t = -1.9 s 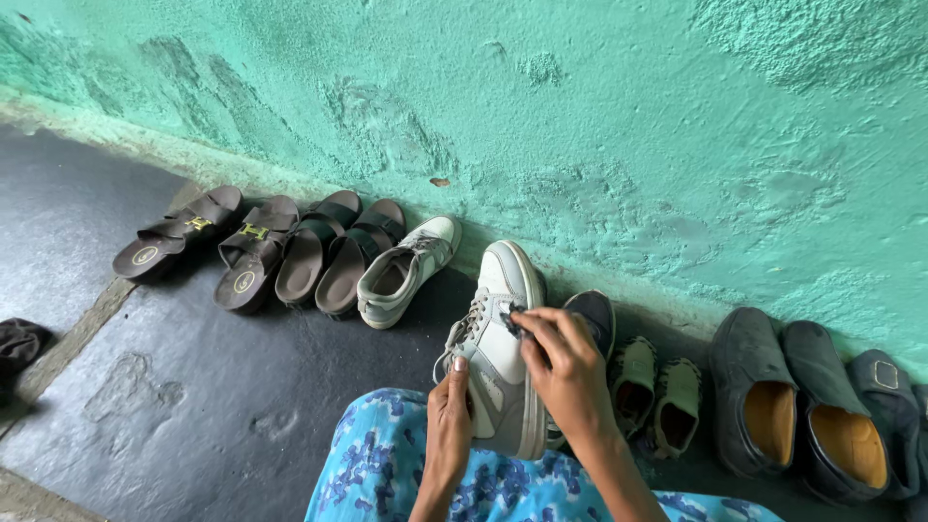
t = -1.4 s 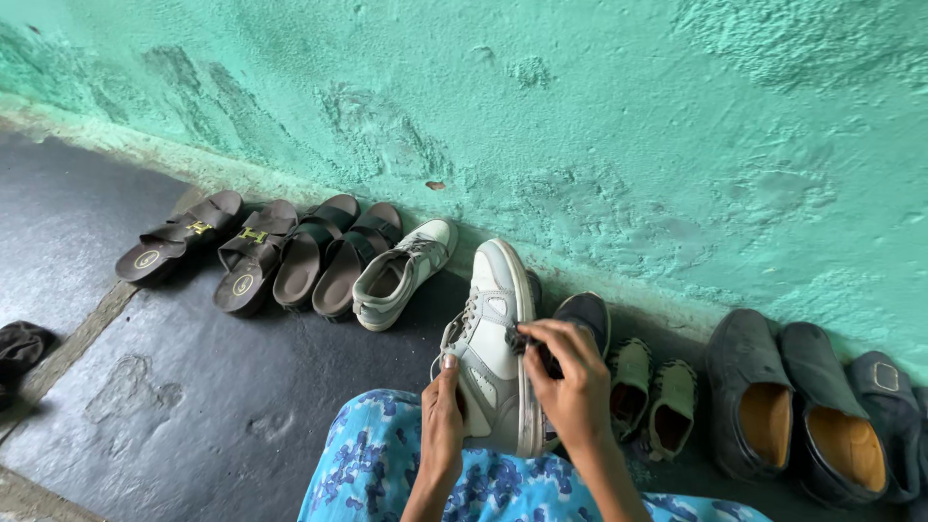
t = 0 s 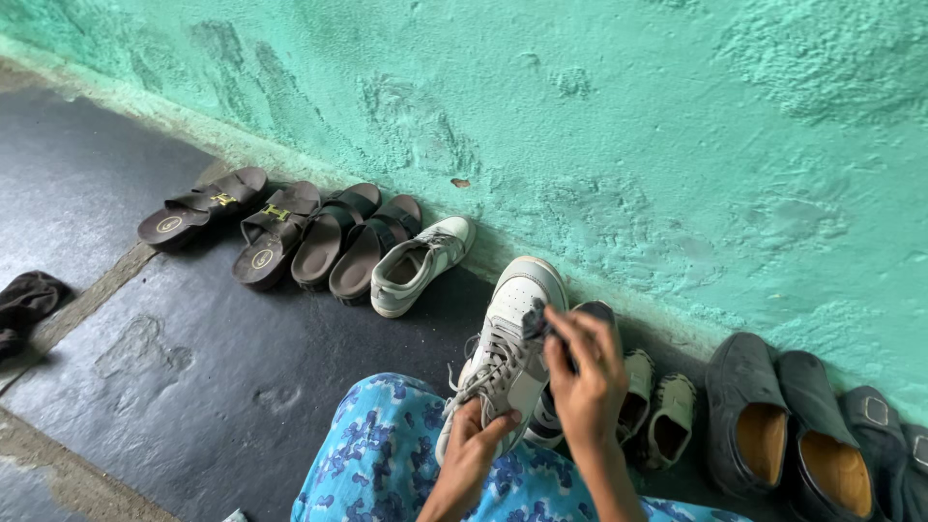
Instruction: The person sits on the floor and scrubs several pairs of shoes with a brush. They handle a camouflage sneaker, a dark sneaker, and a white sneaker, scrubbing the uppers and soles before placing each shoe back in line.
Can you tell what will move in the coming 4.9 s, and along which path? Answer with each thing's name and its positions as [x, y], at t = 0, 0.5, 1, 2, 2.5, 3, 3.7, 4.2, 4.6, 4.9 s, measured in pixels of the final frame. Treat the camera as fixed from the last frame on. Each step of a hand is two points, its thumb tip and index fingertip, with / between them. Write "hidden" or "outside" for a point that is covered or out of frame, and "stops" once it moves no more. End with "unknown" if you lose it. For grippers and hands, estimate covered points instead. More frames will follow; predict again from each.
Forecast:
white and grey sneaker: [503, 360] [500, 362] [507, 365] [516, 370] [534, 372] [538, 378] [535, 380] [525, 376] [510, 372] [492, 355]
small dark scrubbing cloth: [536, 322] [537, 318] [583, 297] [603, 309] [536, 344] [477, 376] [496, 373] [612, 337] [492, 352] [583, 291]
left hand: [515, 413]/[523, 407] [509, 417]/[508, 420] [515, 424]/[516, 409] [497, 441]/[511, 434] [517, 447]/[525, 428] [517, 452]/[532, 434] [516, 450]/[531, 431] [507, 446]/[515, 437] [494, 434]/[494, 436] [482, 416]/[480, 418]
right hand: [549, 334]/[555, 311] [539, 355]/[536, 326] [597, 311]/[594, 293] [618, 350]/[602, 317] [509, 381]/[473, 360] [497, 375]/[470, 364] [524, 374]/[498, 363] [634, 352]/[603, 325] [508, 366]/[483, 345] [601, 314]/[587, 283]

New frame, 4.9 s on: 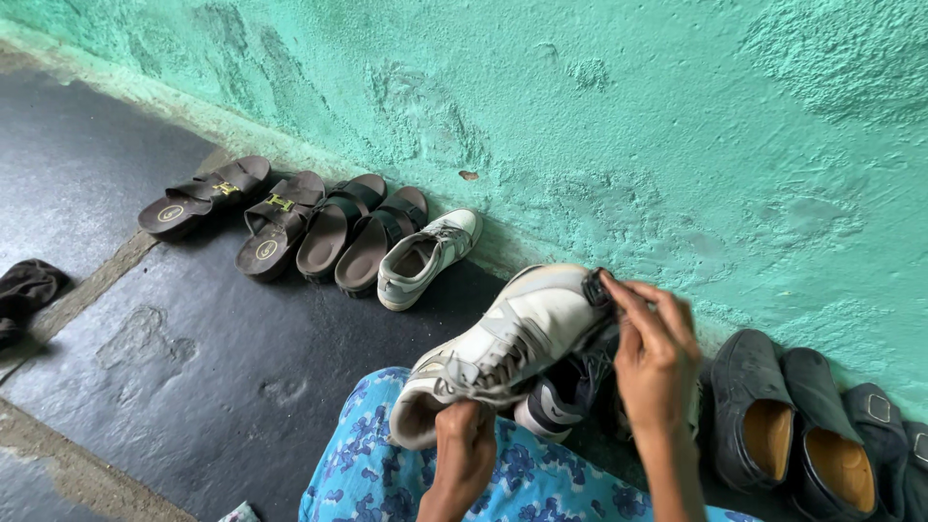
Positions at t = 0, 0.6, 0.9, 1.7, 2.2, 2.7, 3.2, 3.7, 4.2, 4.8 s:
white and grey sneaker: [500, 352] [476, 338] [489, 344] [496, 370] [486, 368] [484, 372] [487, 357] [481, 354] [474, 346] [456, 348]
small dark scrubbing cloth: [597, 289] [484, 357] [481, 392] [543, 380] [554, 399] [526, 376] [511, 379] [500, 392] [480, 381] [487, 328]
left hand: [491, 414]/[488, 416] [419, 360]/[452, 342] [430, 363]/[459, 350] [498, 385]/[517, 393] [447, 363]/[475, 360] [441, 365]/[467, 357] [444, 358]/[474, 357] [462, 367]/[486, 364] [459, 374]/[467, 362] [434, 371]/[446, 360]
right hand: [616, 312]/[603, 281] [497, 383]/[485, 353] [505, 424]/[487, 395] [551, 409]/[555, 378] [551, 428]/[557, 406] [527, 394]/[545, 374] [516, 399]/[524, 363] [507, 411]/[515, 382] [489, 403]/[489, 369] [503, 347]/[505, 317]

